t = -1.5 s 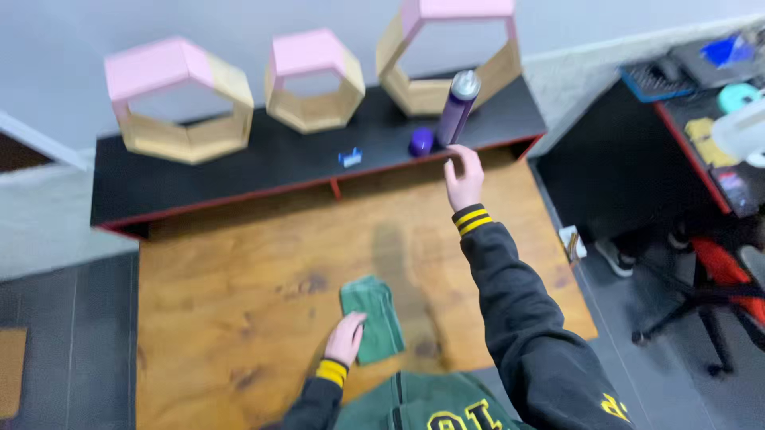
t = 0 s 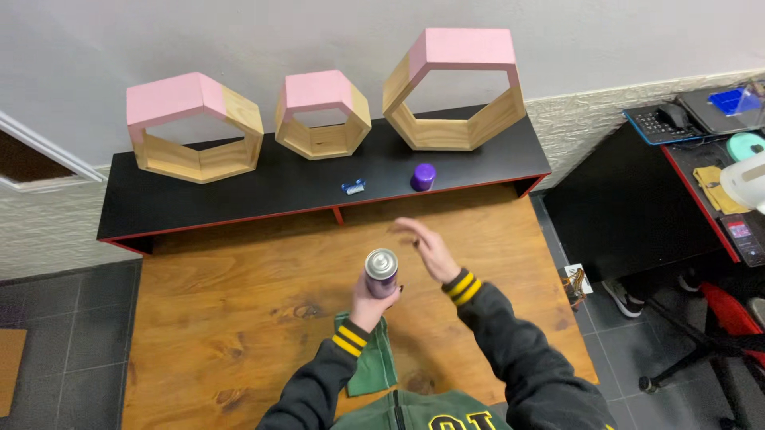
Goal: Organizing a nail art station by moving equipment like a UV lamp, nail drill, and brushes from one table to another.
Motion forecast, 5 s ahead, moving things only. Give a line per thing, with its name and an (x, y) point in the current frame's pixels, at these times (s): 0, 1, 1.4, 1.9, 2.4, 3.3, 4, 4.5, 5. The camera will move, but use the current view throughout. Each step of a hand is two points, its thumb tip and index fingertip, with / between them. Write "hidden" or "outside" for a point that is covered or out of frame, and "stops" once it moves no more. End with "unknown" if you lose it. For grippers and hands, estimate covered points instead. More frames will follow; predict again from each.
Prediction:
purple spray can: (381, 275) (355, 292) (367, 309) (378, 320) (382, 317) (336, 314) (306, 336) (325, 323) (313, 362)
purple spray can cap: (423, 177) (387, 226) (379, 285) (389, 297) (398, 293) (337, 287) (286, 314) (309, 299) (285, 337)
small blue nail brush: (354, 188) (354, 188) (354, 188) (354, 188) (354, 188) (354, 188) (349, 191) (339, 286) hidden
left hand: (403, 290)/(378, 263) (367, 310)/(350, 283) (377, 332)/(367, 295) (393, 344)/(379, 316) (390, 346)/(378, 319) (354, 329)/(336, 301) (333, 334)/(316, 326) (352, 329)/(332, 301) (345, 364)/(321, 341)
right hand: (419, 240)/(394, 222) (388, 235)/(395, 206) (382, 289)/(381, 261) (385, 302)/(378, 273) (394, 296)/(391, 268) (371, 245)/(351, 241) (355, 195)/(354, 187) (345, 294)/(345, 282) (354, 338)/(347, 327)

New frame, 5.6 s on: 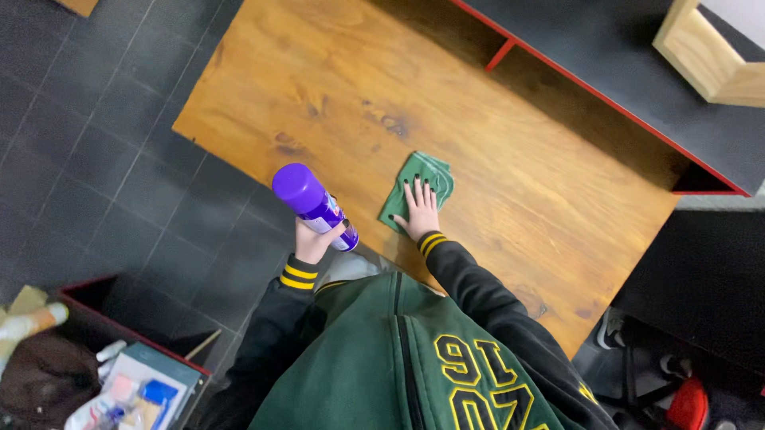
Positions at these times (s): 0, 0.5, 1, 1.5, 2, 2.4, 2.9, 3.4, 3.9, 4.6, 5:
purple spray can: (324, 217) (285, 231) (129, 286) outside outside outside outside outside outside outside outside
purple spray can cap: (296, 186) (251, 209) (68, 277) outside outside outside outside outside outside outside outside
folded green cloth: (416, 191) (385, 190) (232, 199) (90, 173) outside outside outside outside outside outside outside
left hand: (349, 225)/(330, 200) (313, 237)/(292, 217) (158, 281)/(117, 265) outside outside outside outside outside outside outside outside
right hand: (390, 217)/(404, 182) (372, 209)/(364, 192) (232, 201)/(225, 186) (78, 166)/(78, 154) outside outside outside outside outside outside outside

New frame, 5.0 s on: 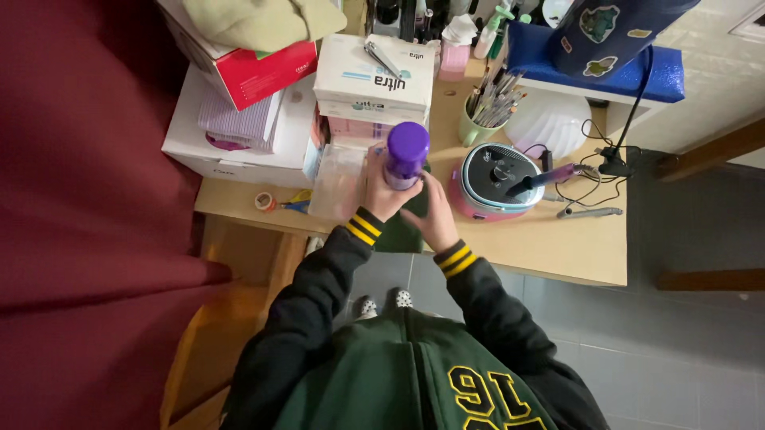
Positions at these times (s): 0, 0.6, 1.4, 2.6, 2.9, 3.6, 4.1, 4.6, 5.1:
small blue nail brush: hidden (378, 208) hidden (392, 220) stops
left hand: (419, 182)/(401, 151) (384, 216)/(399, 201) (398, 226)/(410, 215) (482, 317)/(481, 314) (512, 326)/(515, 327) (582, 275)/(574, 273) (613, 257)/(608, 259) (646, 245)/(640, 246) (649, 179)/(644, 179)
right hand: (399, 212)/(420, 170) (397, 192)/(417, 162) (401, 198)/(412, 158) unknown

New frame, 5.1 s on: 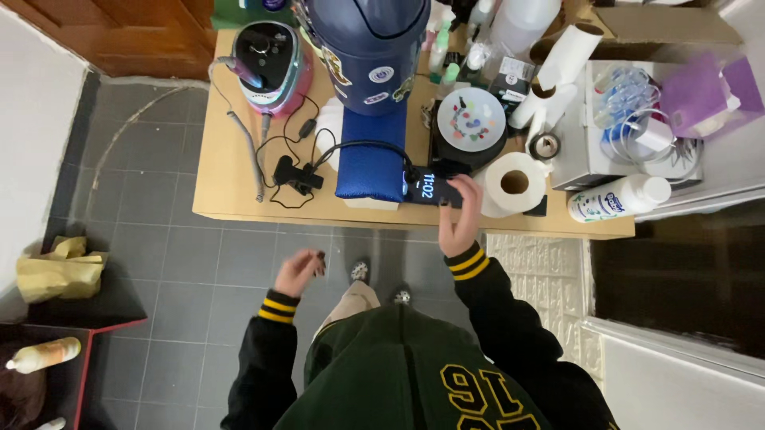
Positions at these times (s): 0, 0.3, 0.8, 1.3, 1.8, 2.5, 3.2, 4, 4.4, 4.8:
small blue swing-lid bin with stickers: (365, 48) (365, 48) (376, 8) (412, 46) (522, 227) outside outside outside outside outside
left hand: (319, 259)/(323, 259) (319, 160)/(311, 142) (364, 63)/outside (397, 116)/(321, 2) (478, 288)/(494, 171) outside outside outside outside outside
right hand: (447, 197)/(449, 181) (432, 151)/(451, 124) (365, 69)/outside (395, 124)/(478, 48) (472, 278)/(587, 289) outside outside outside outside outside

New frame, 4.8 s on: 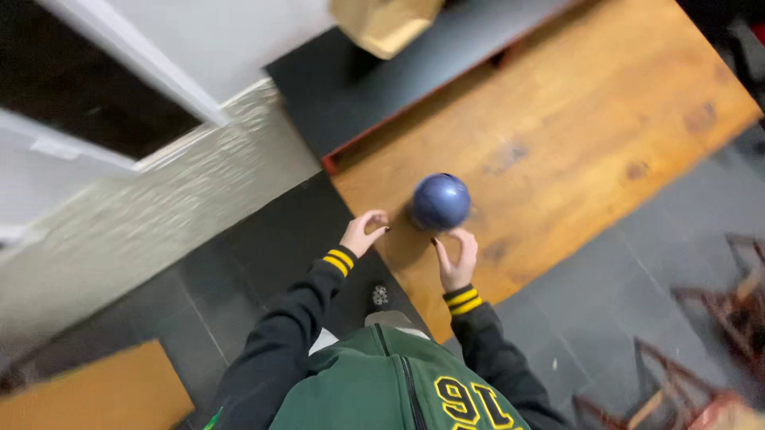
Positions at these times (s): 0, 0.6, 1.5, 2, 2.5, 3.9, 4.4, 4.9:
black gooseneck clip lamp with cord: outside outside outside outside outside (308, 378) (503, 276) (497, 239)
left hand: (390, 230)/(388, 214) (130, 429)/(125, 427) outside outside outside (233, 343)/(244, 318) (442, 279)/(449, 268) (445, 255)/(443, 250)
right hand: (435, 240)/(449, 233) (123, 384)/(125, 383) outside outside outside (306, 397)/(305, 361) (498, 297)/(500, 265) (490, 259)/(489, 235)

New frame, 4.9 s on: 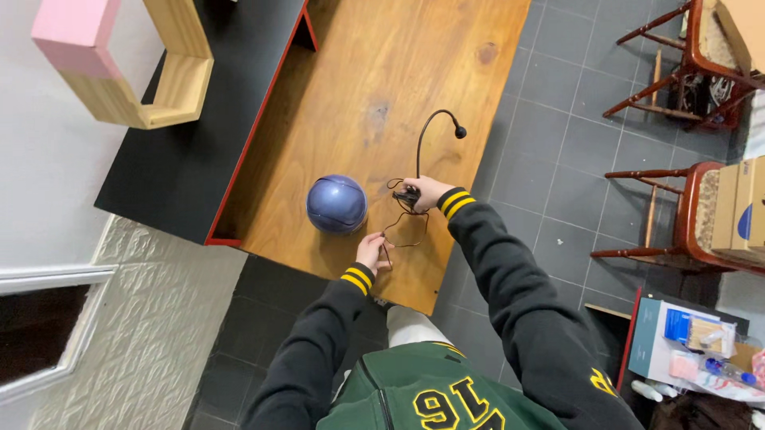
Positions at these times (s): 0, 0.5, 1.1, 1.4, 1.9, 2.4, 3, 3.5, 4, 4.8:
black gooseneck clip lamp with cord: (409, 195) (403, 187) (400, 191) (403, 187) (379, 211) hidden hidden hidden hidden hidden
left hand: (384, 237)/(381, 233) (383, 222)/(383, 219) (392, 232)/(383, 216) (383, 233)/(387, 215) (339, 282)/(341, 276) outside outside outside outside outside
right hand: (417, 215)/(404, 195) (410, 203)/(397, 185) (407, 200)/(393, 184) (412, 195)/(399, 172) (358, 251)/(346, 251) outside outside outside outside outside

